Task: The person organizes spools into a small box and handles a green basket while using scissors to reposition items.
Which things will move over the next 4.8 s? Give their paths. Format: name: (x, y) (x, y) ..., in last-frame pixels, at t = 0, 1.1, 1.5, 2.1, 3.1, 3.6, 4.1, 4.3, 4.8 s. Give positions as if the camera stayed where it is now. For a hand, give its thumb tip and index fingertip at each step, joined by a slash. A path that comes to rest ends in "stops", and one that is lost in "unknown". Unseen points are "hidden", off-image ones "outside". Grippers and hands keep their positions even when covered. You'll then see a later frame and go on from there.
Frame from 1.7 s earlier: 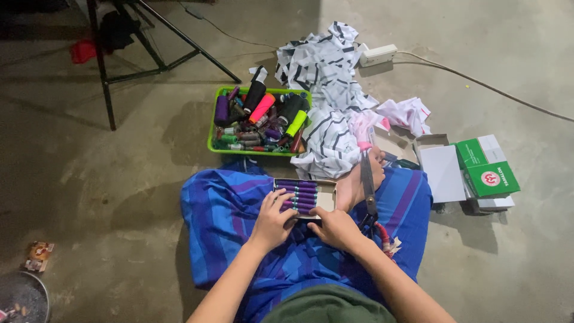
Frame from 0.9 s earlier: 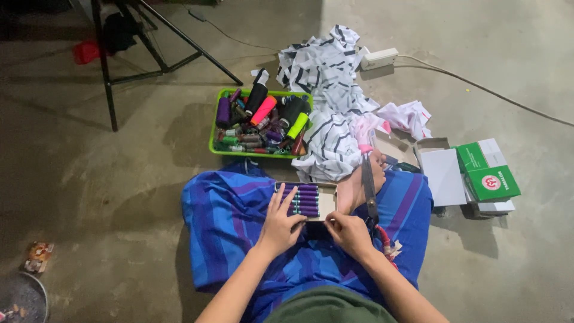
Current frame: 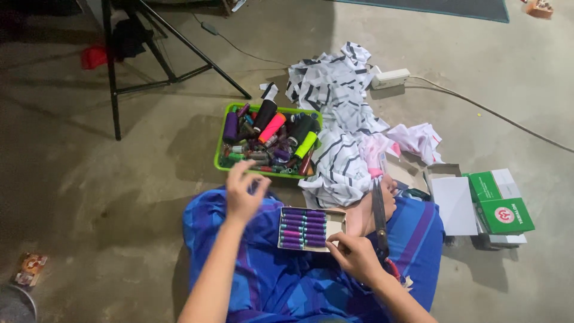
slim purple thread spool: hidden hidden hidden hidden (279, 145) (300, 160) (334, 192) (345, 201) (343, 189)
left hand: (266, 179)/(262, 180) (248, 167)/(246, 166) (249, 168)/(247, 168) (249, 166)/(248, 167) (250, 167)/(249, 168) (263, 171)/(257, 161) (343, 198)/(342, 187) (342, 194)/(340, 190) (295, 174)/(294, 170)
right hand: (328, 246)/(329, 245) (288, 161)/(291, 155) (283, 151)/(286, 141) (256, 144)/(259, 147) (277, 149)/(278, 140) (309, 158)/(310, 149) (342, 200)/(343, 182) (351, 204)/(352, 188) (354, 196)/(356, 183)

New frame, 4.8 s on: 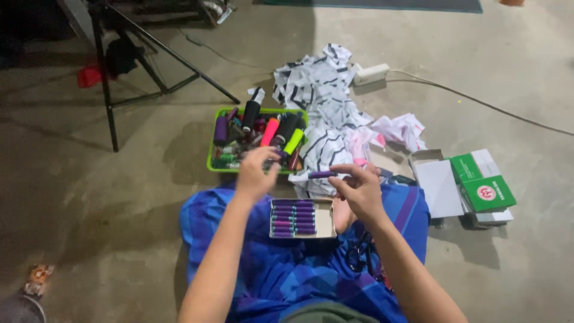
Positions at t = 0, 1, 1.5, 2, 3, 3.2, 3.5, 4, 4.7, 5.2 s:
slim purple thread spool: (322, 175) (329, 206) (322, 212) (318, 218) (312, 229) (305, 235) (302, 235) (296, 236) stops
left hand: (278, 164)/(276, 161) (304, 197)/(304, 178) (318, 211)/(319, 202) (322, 214)/(323, 200) (257, 205)/(240, 189) (280, 219)/(265, 196) (292, 229)/(274, 200) (298, 241)/(280, 202) stops
right hand: (332, 180)/(333, 168) (339, 204)/(337, 197) (333, 213)/(334, 197) (330, 214)/(328, 205) (330, 229)/(327, 223) (323, 236)/(321, 230) (319, 235)/(320, 232) (314, 236)/(317, 234) (308, 234)/(316, 231) (310, 228)/(313, 226)

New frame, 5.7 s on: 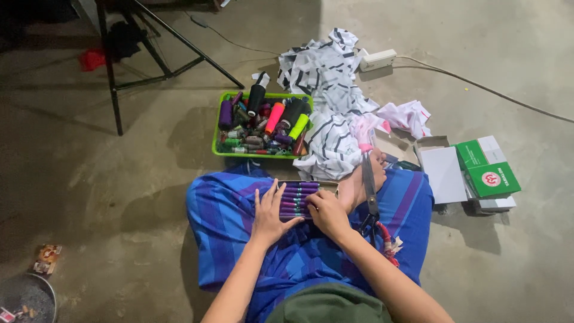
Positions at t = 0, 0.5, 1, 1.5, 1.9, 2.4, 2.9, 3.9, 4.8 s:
left hand: (303, 220)/(285, 184) (301, 220)/(285, 184) (301, 220)/(285, 185) (302, 221)/(287, 186) (302, 220)/(290, 190) (286, 201)/(287, 197) (285, 201)/(288, 197) (292, 207)/(291, 191) (299, 201)/(298, 186)
right hand: (309, 207)/(308, 203) (304, 205)/(305, 205) (305, 205)/(306, 205) (316, 198)/(311, 192) (316, 197)/(314, 189) (317, 195)/(316, 187) (317, 206)/(315, 196) (301, 200)/(301, 192) (322, 193)/(323, 184)

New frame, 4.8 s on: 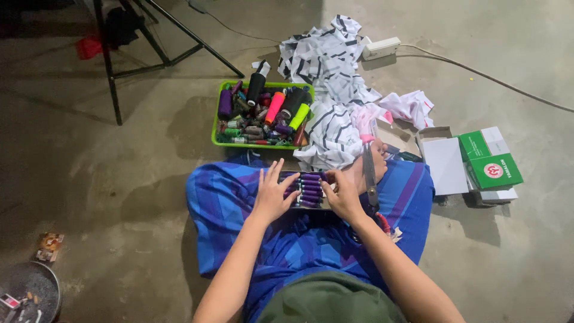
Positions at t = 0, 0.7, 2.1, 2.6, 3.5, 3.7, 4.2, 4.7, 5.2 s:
left hand: (299, 192)/(299, 176) (305, 196)/(296, 168) (298, 189)/(290, 171) (305, 199)/(297, 187) (308, 212)/(304, 208) (308, 211)/(301, 207) (308, 213)/(303, 203) stops
right hand: (323, 184)/(324, 175) (320, 181)/(323, 174) (320, 192)/(322, 183) (318, 195)/(317, 185) (320, 208)/(319, 204) (319, 208)/(319, 205) (315, 209)/(317, 209) (321, 215)/(318, 206) (319, 213)/(316, 206)

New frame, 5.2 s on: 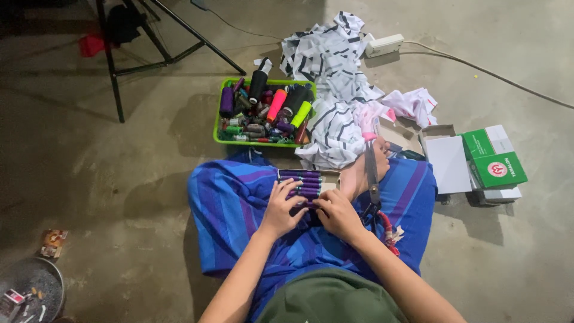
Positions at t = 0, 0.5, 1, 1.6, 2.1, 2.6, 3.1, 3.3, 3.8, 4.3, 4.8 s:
neon yellow thread cone: (301, 115) (301, 115) (301, 115) (301, 115) (301, 115) (301, 115) (301, 115) (301, 115) (301, 115) (301, 115) (292, 108)
left hand: (308, 208)/(305, 201) (305, 209)/(301, 186) (305, 204)/(293, 182) (279, 192)/(278, 181) (282, 192)/(279, 179) (273, 171)/(275, 163) (263, 142)/(264, 138) stops
right hand: (319, 210)/(316, 204) (318, 206)/(323, 209) (339, 196)/(346, 181) (339, 200)/(341, 191) (340, 202)/(342, 191) (348, 202)/(348, 192) (334, 164)/(314, 154) (305, 139)/(299, 135) (290, 133)/(292, 125) (292, 130)/(293, 123) (299, 116)/(300, 108)

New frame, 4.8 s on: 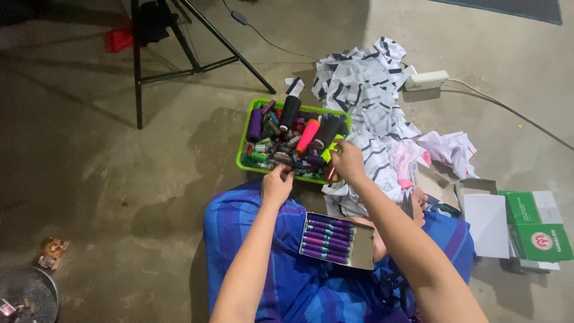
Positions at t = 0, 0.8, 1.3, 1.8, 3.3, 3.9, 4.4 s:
neon pink thread cone: (308, 135) (303, 143) (290, 136) (286, 134) stops
black thread cone: (326, 132) (326, 132) (326, 132) (326, 132) (280, 146) stops
neon yellow thread cone: (331, 149) (324, 138) stops
left hand: (292, 174)/(290, 170) (293, 170)/(291, 167) (292, 169)/(291, 164) (293, 169)/(291, 165) (281, 166)/(275, 162) (294, 164)/(290, 169) (296, 167)/(292, 169)
right hand: (332, 151)/(333, 142) (311, 132)/(310, 124) (309, 136)/(311, 128) (306, 130)/(309, 118) (276, 157)/(297, 136) (327, 138)/(325, 131) (314, 133)/(321, 128)

